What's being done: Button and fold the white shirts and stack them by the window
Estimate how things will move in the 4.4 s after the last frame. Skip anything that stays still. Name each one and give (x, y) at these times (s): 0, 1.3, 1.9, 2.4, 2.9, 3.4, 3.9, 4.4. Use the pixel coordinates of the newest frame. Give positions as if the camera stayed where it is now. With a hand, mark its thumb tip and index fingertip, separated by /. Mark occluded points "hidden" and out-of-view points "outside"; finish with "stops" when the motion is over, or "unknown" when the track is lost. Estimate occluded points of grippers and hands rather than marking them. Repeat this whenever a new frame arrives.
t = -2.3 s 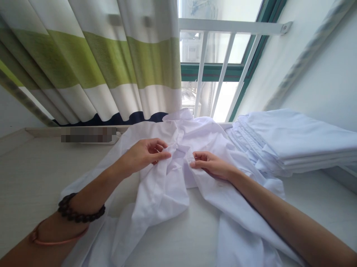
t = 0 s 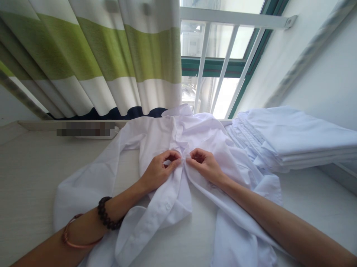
left hand: (181, 160)/(180, 160) (182, 161)/(180, 162) (182, 168)/(182, 166) (182, 166)/(183, 165) (180, 166)/(182, 168) (182, 165)/(181, 165) (182, 168)/(182, 168) (182, 165)/(183, 167)

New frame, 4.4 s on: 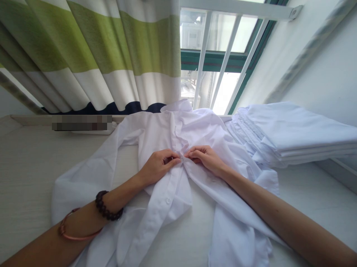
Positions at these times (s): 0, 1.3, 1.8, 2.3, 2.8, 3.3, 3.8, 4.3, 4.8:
white long-sleeved button-up shirt: (183, 161) (183, 164) (183, 163) (182, 163) (180, 164) (181, 163) (180, 164) (184, 154) (185, 151)
left hand: (181, 160)/(182, 162) (180, 165)/(182, 168) (181, 164)/(177, 165) (181, 162)/(178, 168) (180, 164)/(178, 169) (180, 162)/(179, 166) (178, 190)/(164, 191) (178, 164)/(168, 169) (173, 152)/(164, 154)
right hand: (188, 155)/(186, 159) (187, 167)/(188, 162) (185, 165)/(185, 161) (183, 165)/(185, 163) (182, 167)/(186, 172) (185, 162)/(189, 169) (202, 179)/(207, 177) (190, 164)/(192, 165) (198, 150)/(198, 153)

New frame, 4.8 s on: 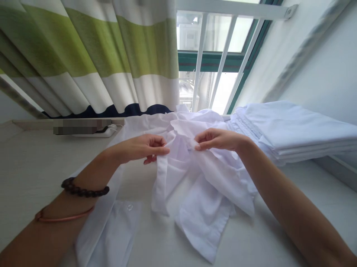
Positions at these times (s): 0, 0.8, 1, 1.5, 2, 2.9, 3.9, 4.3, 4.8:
left hand: (172, 153)/(163, 155) (182, 163)/(177, 165) (185, 164)/(178, 168) (184, 166)/(178, 169) (181, 166)/(177, 169) (181, 163)/(180, 168) (185, 163)/(181, 169) (186, 168)/(178, 175) (185, 160)/(176, 165)
right hand: (196, 151)/(196, 153) (199, 158)/(202, 157) (195, 156)/(197, 152) (192, 159)/(192, 154) (188, 162)/(183, 159) (183, 161)/(182, 153) (189, 158)/(185, 150) (187, 168)/(186, 161) (186, 159)/(188, 164)

